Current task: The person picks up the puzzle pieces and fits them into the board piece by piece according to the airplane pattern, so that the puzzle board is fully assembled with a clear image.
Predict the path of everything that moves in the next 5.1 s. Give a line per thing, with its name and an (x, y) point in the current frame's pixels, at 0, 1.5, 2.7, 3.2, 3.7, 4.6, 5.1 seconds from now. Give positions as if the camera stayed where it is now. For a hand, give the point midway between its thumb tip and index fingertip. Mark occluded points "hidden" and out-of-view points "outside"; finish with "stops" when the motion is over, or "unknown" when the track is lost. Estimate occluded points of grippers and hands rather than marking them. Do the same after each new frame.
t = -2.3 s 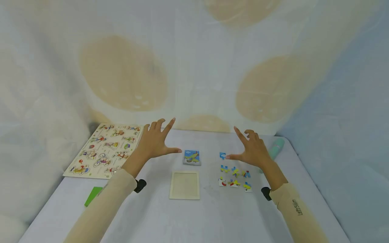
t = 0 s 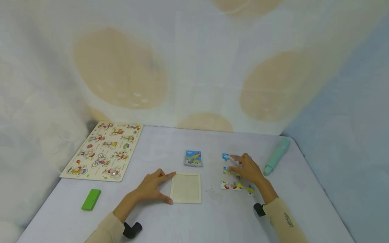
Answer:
blue sky corner puzzle piece: (226, 157) (226, 159) (196, 175) (187, 179) (179, 180) stops
right hand: (230, 162) (227, 160) (197, 177) (188, 180) (181, 180) (179, 188) (182, 186)

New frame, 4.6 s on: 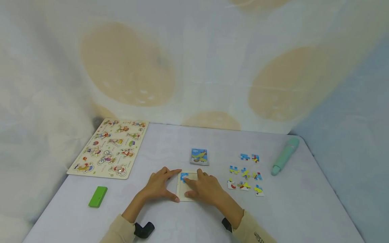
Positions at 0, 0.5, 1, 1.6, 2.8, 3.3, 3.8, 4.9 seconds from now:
blue puzzle piece with red spot: (245, 157) (245, 157) (245, 157) (245, 157) (245, 157) (245, 157) (245, 157) (235, 158)
right hand: (185, 187) (188, 185) (203, 179) (219, 170) (243, 159) (246, 158) (245, 158) (234, 159)

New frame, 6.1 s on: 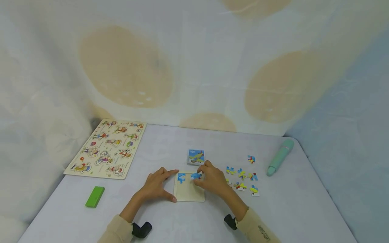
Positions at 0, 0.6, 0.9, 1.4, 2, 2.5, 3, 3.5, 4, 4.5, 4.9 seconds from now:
blue puzzle piece with red spot: (196, 176) (190, 176) stops
right hand: (196, 177) (192, 177) (191, 177) (189, 181) (187, 185) (188, 182) (217, 170) (240, 164) (251, 160) stops

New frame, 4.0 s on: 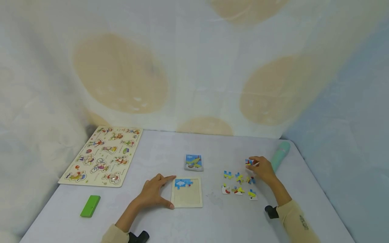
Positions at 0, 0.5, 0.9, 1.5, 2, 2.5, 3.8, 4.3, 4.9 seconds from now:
blue and red airplane tail puzzle piece: (249, 162) (250, 162) (250, 162) (251, 163) (251, 164) (246, 164) (212, 175) (200, 181) (195, 182)
right hand: (248, 163) (251, 162) (251, 164) (252, 166) (251, 167) (246, 166) (213, 177) (201, 183) (196, 182)

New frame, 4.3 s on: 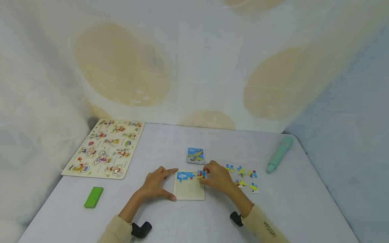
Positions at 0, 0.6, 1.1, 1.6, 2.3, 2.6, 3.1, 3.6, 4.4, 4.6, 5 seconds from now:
right hand: (203, 177) (198, 175) (197, 187) (196, 188) (208, 178) (216, 175) (229, 169) stops

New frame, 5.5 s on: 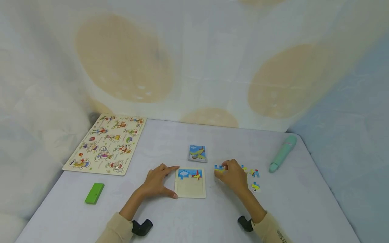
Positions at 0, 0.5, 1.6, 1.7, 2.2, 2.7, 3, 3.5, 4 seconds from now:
blue and yellow edge puzzle piece: (219, 169) (205, 174) (183, 181) stops
right hand: (219, 170) (206, 176) (183, 182) (183, 182) (183, 192) (182, 191) (183, 187) (216, 173) (236, 172)

